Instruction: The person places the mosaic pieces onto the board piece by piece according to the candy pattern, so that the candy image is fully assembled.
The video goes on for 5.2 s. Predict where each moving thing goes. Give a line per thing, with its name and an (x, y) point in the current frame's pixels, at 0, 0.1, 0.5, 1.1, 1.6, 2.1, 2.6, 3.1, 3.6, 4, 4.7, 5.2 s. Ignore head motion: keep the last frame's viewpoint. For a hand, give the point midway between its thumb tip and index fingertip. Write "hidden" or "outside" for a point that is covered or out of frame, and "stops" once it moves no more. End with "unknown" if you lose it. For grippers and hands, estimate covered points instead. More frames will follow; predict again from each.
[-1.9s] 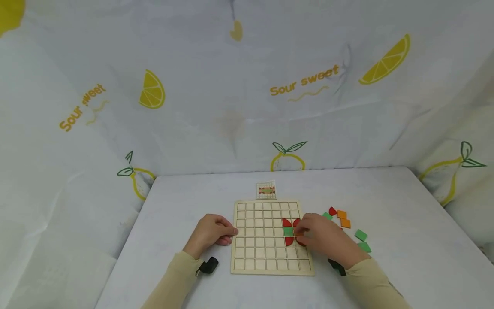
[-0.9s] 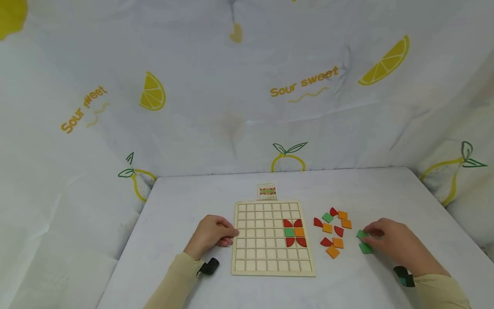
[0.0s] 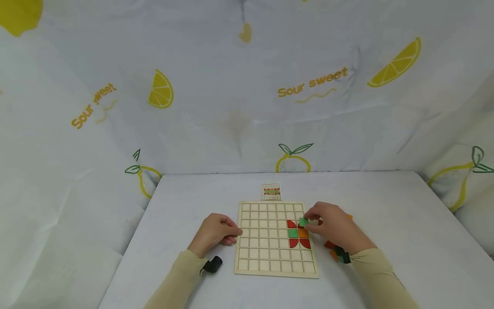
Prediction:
green square tile: (303, 222) (296, 223) (285, 231) stops
green square tile: (370, 252) (370, 252) (370, 252) (370, 252) (370, 252) (370, 252) (370, 252) (366, 250) (325, 228) (296, 225) (273, 232) (273, 232)
right hand: (311, 227) (304, 228) (292, 234) (290, 236) (299, 234) (362, 245) (379, 252) (373, 251) (331, 232) (302, 227) (279, 235) (279, 235)

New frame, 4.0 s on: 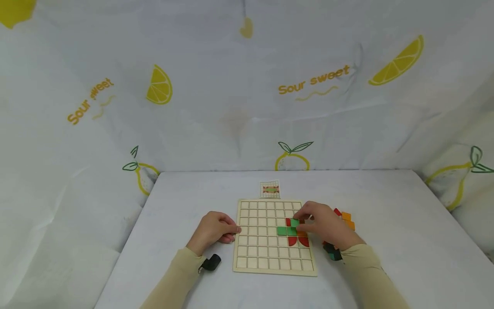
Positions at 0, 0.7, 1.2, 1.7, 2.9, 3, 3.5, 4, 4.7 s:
green square tile: (295, 223) (272, 231) stops
orange square tile: (347, 216) (347, 216) (347, 216) hidden (347, 214) (347, 214) (338, 211) (294, 216) (283, 222)
right hand: (301, 226) (278, 234) (278, 233) (316, 215) (357, 217) (357, 217) (346, 214) (300, 218) (289, 223)

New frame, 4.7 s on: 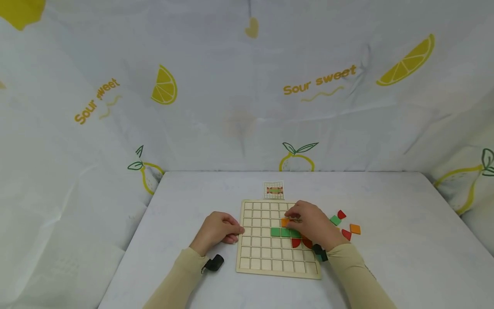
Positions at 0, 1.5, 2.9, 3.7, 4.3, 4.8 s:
orange square tile: (355, 229) (355, 228) (288, 217) (276, 222) stops
right hand: (292, 224) (369, 230) (296, 218) (284, 223) (285, 222) (327, 234)

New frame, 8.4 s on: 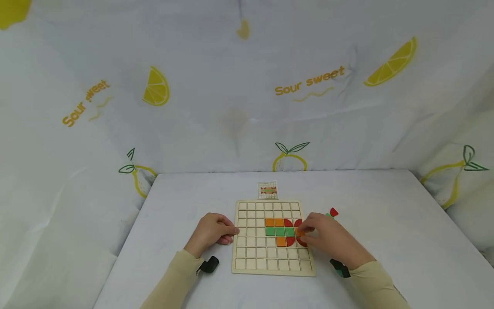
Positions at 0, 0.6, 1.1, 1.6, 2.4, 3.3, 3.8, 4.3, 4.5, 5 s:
orange square tile: (333, 252) (333, 252) (333, 252) (321, 246) (278, 236) (271, 242) stops
right hand: (306, 239) (342, 254) (340, 256) (329, 250) (286, 239) (279, 245) (280, 243) (289, 235) (297, 228) (335, 219)

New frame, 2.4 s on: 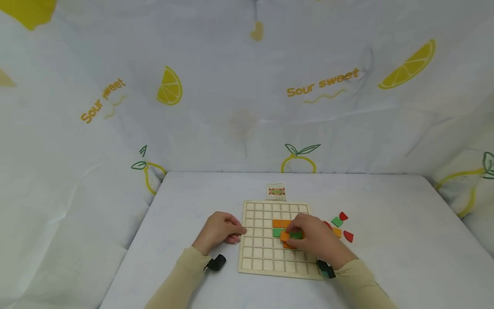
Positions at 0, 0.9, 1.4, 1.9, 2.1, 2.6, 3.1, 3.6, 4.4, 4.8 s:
green square tile: (337, 221) (337, 221) (337, 221) (337, 221) (337, 221) (337, 221) (337, 220) (338, 220) (300, 224) (273, 227)
right hand: (293, 241) (286, 246) (288, 245) (297, 237) (305, 230) (344, 223) (345, 226) (345, 225) (306, 227) (279, 231)

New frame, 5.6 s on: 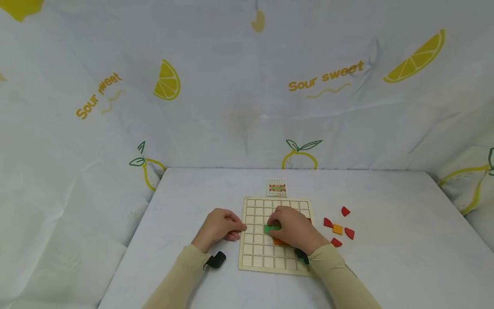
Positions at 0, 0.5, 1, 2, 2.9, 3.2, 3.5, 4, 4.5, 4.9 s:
red quarter-circle tile: (345, 211) (345, 211) (346, 211) (347, 212) (322, 209) (300, 208) (278, 214) (269, 218) stops
right hand: (274, 232) (285, 223) (334, 211) (356, 213) (329, 212) (306, 212) (286, 215) (276, 220) stops

